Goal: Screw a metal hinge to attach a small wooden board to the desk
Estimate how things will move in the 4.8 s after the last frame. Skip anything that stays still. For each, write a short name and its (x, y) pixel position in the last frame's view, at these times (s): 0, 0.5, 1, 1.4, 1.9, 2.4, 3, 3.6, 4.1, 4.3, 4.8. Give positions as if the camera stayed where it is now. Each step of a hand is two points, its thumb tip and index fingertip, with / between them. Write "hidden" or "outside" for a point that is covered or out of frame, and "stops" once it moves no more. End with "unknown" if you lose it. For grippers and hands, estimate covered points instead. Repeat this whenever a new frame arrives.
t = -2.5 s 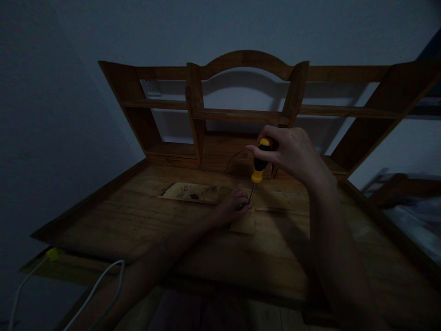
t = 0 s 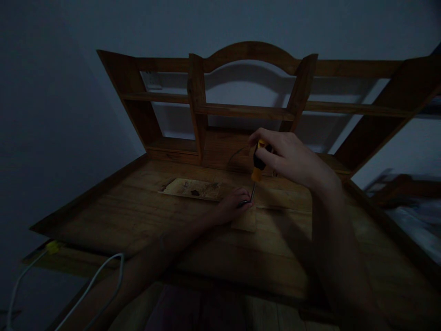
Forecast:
left hand: (254, 204)/(252, 208) (253, 205)/(253, 207) (253, 204)/(253, 204) (251, 200)/(252, 202) (255, 219)/(255, 196) (253, 248)/(264, 231) (250, 232)/(259, 230) (247, 226)/(259, 223) stops
right hand: (257, 149)/(250, 148) (256, 155)/(249, 151) (253, 148)/(247, 153) (249, 142)/(248, 150) (251, 143)/(249, 148) (261, 147)/(255, 150) (263, 147)/(258, 150) (259, 153)/(251, 148) (252, 154)/(248, 146) (252, 153)/(247, 148) (257, 160)/(248, 147)

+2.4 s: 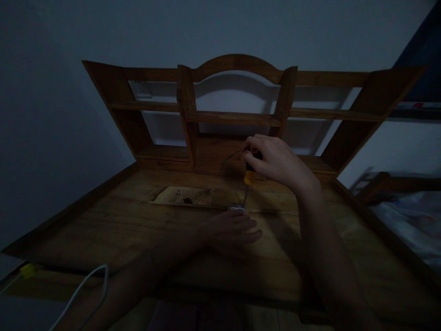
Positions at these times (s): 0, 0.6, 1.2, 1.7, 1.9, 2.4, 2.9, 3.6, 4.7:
left hand: (247, 254)/(257, 236) (245, 237)/(253, 234) (242, 231)/(253, 227) (243, 230)/(254, 226) (243, 230)/(255, 227) (244, 230)/(255, 227) (239, 227)/(252, 219) (237, 225)/(251, 218) (235, 225)/(251, 216)
right hand: (249, 153)/(244, 155) (252, 153)/(247, 155) (249, 159)/(241, 154) (242, 160)/(237, 152) (241, 159)/(236, 154) (246, 166)/(237, 153) (251, 165)/(244, 159) (249, 165)/(243, 161) (242, 159)/(245, 160)

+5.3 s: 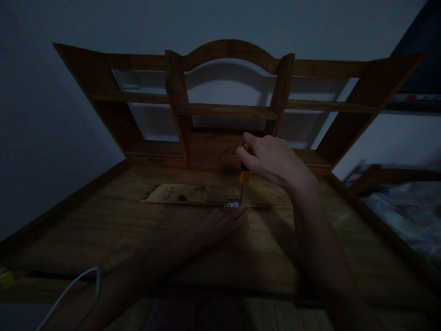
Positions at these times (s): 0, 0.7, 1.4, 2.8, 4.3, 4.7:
right hand: (239, 148)/(246, 151) (239, 152)/(236, 155) (234, 148)/(237, 150) (240, 146)/(247, 152) (239, 150)/(237, 153) (232, 152)/(239, 152)

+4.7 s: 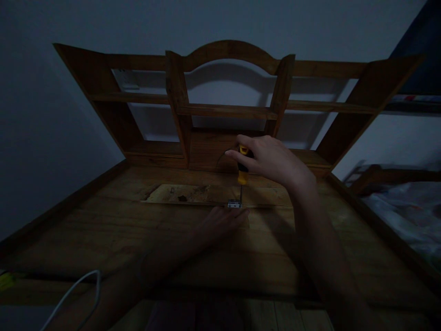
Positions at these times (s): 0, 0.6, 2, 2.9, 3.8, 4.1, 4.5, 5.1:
right hand: (233, 152)/(240, 153) (241, 158)/(240, 153) (235, 154)/(242, 155) (238, 147)/(247, 155) (234, 147)/(240, 154) (237, 143)/(239, 158) (235, 143)/(244, 154) (247, 142)/(245, 158)

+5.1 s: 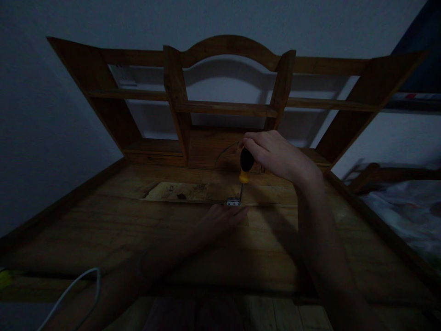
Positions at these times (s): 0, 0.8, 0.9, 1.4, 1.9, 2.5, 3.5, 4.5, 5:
right hand: (246, 140)/(244, 155) (236, 142)/(243, 150) (234, 141)/(244, 149) (239, 142)/(238, 151) (238, 142)/(233, 147) (236, 147)/(231, 147) (236, 147)/(241, 148) (233, 145)/(244, 148) (237, 143)/(242, 150)

